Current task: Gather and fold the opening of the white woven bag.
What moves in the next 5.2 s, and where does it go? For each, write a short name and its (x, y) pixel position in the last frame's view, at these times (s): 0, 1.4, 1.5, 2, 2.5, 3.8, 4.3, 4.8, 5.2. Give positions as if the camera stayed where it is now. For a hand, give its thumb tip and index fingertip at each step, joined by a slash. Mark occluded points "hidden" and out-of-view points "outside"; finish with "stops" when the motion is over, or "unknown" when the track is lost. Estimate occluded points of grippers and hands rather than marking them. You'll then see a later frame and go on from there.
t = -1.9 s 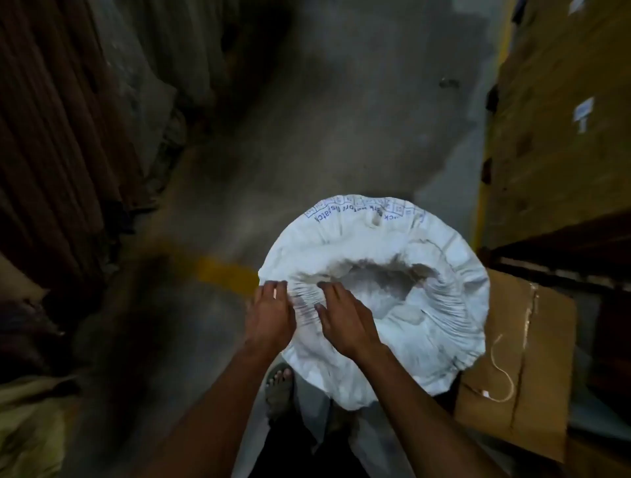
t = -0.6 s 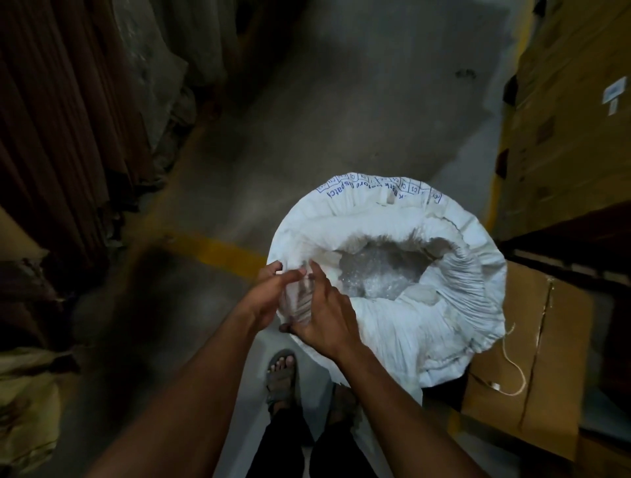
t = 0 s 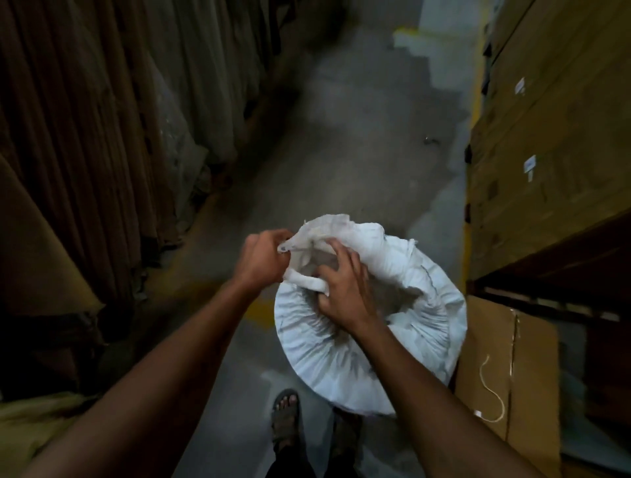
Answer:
white woven bag: (373, 320) (370, 311) (370, 309) (366, 312) (369, 314) (388, 312) (386, 314) stops
left hand: (284, 253)/(293, 249) (305, 229)/(304, 222) (301, 227)/(304, 215) (288, 220)/(282, 217) (331, 265)/(333, 268) (358, 257)/(345, 250) (355, 262)/(353, 250) (342, 259)/(343, 250) (345, 262)/(350, 251)
right hand: (316, 285)/(317, 276) (344, 249)/(343, 241) (345, 252)/(343, 243) (340, 246)/(344, 244) (349, 232)/(354, 228) (360, 274)/(357, 254) (369, 269)/(382, 253) (379, 281)/(378, 276) (388, 258)/(398, 266)

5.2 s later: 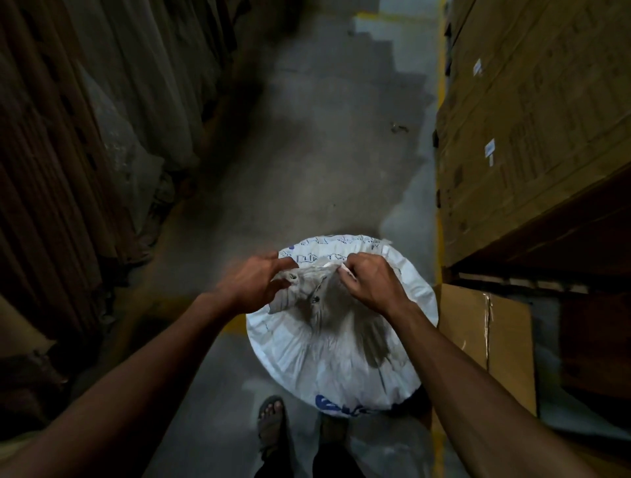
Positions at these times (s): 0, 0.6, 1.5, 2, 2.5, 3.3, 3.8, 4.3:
white woven bag: (337, 328) (343, 330) (354, 330) (354, 331) (350, 331) (351, 329) (359, 331) (361, 330)
left hand: (293, 278)/(300, 265) (335, 306)/(348, 297) (353, 299)/(329, 279) (339, 292)/(333, 274) (326, 290)/(322, 273) (341, 311)/(346, 296) (372, 312)/(375, 284) (366, 300)/(372, 264)
right hand: (342, 268)/(352, 274) (334, 262)/(361, 278) (351, 289)/(344, 281) (368, 303)/(373, 283) (373, 290)/(376, 285) (371, 268)/(378, 256) (368, 280)/(370, 251) (378, 292)/(376, 250)

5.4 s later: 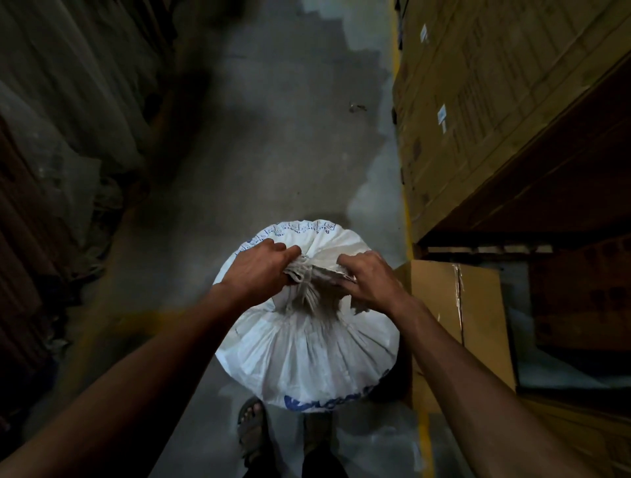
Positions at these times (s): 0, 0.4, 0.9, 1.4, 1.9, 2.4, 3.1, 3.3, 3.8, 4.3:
left hand: (298, 276)/(295, 256) (287, 271)/(283, 252) (281, 272)/(275, 252) (290, 273)/(280, 253) (294, 276)/(285, 255) (287, 276)/(285, 254) (288, 273)/(285, 256) (287, 273)/(280, 256) (289, 273)/(286, 254) (303, 303)/(310, 286)
right hand: (331, 278)/(343, 272) (325, 296)/(339, 275) (364, 305)/(370, 296) (397, 312)/(396, 299) (365, 277)/(383, 254) (341, 272)/(341, 256) (324, 285)/(332, 255) (329, 280)/(336, 273) (348, 273)/(351, 262) (328, 243)/(346, 245)

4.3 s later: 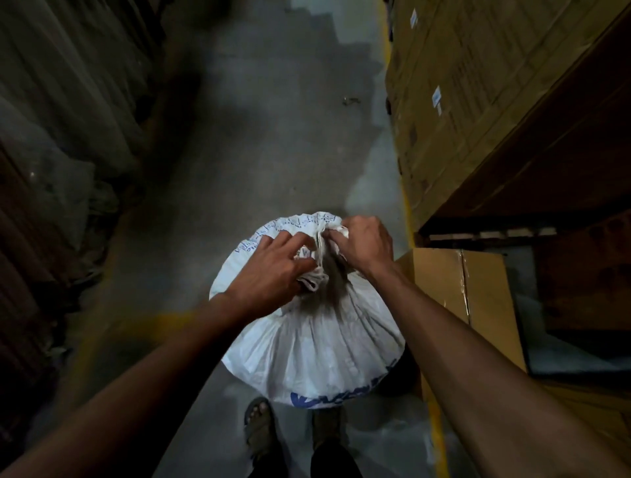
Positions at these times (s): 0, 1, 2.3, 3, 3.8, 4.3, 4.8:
white woven bag: (310, 313) (310, 312) (310, 311) (310, 315) (312, 328) (320, 325) (321, 313)
left hand: (303, 287)/(309, 269) (315, 285)/(317, 246) (305, 231)/(292, 234) (307, 262)/(292, 252) (311, 328)/(286, 273) (332, 305)/(314, 264) (328, 285)/(318, 279)
right hand: (326, 226)/(345, 228) (345, 235)/(349, 230) (294, 263)/(306, 250) (292, 280)/(321, 243) (303, 287)/(304, 256) (315, 290)/(297, 266) (319, 277)/(300, 267)

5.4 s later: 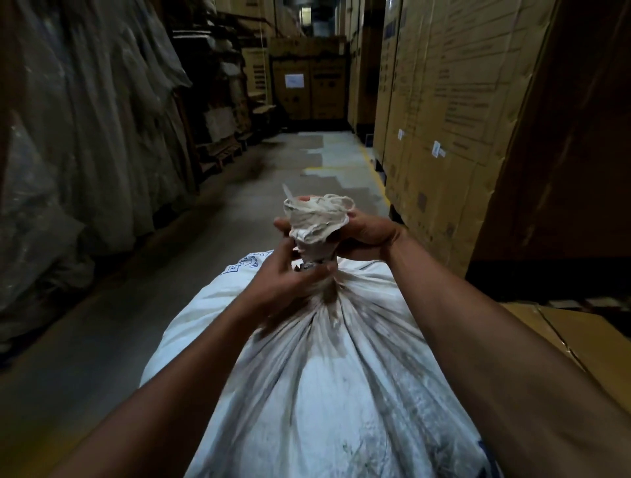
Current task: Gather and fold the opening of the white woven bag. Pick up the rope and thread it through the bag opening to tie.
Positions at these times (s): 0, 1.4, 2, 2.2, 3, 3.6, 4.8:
white woven bag: (320, 365) (333, 383) (337, 395) (337, 395) (337, 395) (337, 395) (306, 352)
white rope tie with tag: outside outside outside outside (573, 415) (409, 238) (239, 286)
left hand: (332, 273)/(318, 243) (299, 276)/(289, 254) (473, 330)/(468, 330) (521, 361)/(515, 360) (501, 353)/(498, 350) (424, 299)/(428, 294) (207, 270)/(220, 271)
right hand: (318, 239)/(293, 210) (400, 269)/(386, 263) (546, 404)/(535, 391) outside/(578, 456) (531, 380)/(535, 379) (444, 234)/(441, 242) (287, 244)/(303, 216)

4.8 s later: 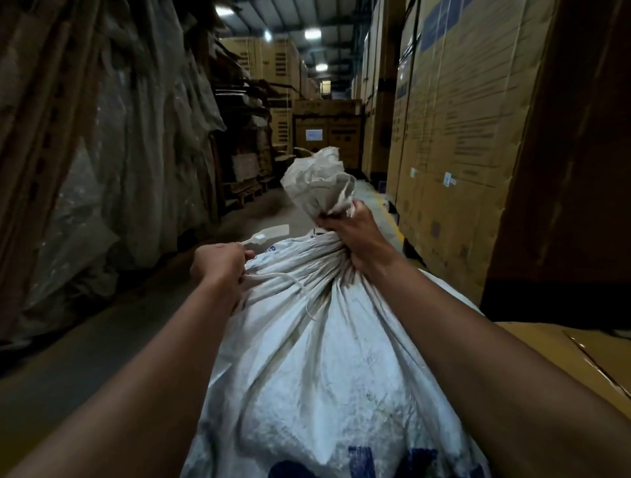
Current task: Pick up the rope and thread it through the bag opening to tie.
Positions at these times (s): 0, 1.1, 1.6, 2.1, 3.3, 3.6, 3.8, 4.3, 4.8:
white woven bag: (325, 340) (339, 349) (349, 355) (349, 354) (336, 362) (339, 371) (337, 376) (337, 376) (345, 376)
white rope tie with tag: (264, 275) (275, 287) (296, 306) (300, 308) (301, 303) (282, 319) (290, 320) (324, 293) (367, 285)
left hand: (239, 251)/(250, 252) (328, 251)/(322, 242) (364, 278)/(355, 269) (358, 271)/(355, 262) (345, 257)/(323, 267) (293, 285)/(306, 267) (302, 297)/(323, 297) (317, 292)/(327, 289) (350, 282)/(338, 284)
right hand: (314, 228)/(329, 209) (330, 234)/(321, 222) (335, 221)/(335, 230) (361, 275)/(372, 274) (338, 275)/(344, 276) (318, 270)/(335, 264) (326, 273)/(344, 270) (329, 272)/(359, 278) (346, 275)/(361, 290)

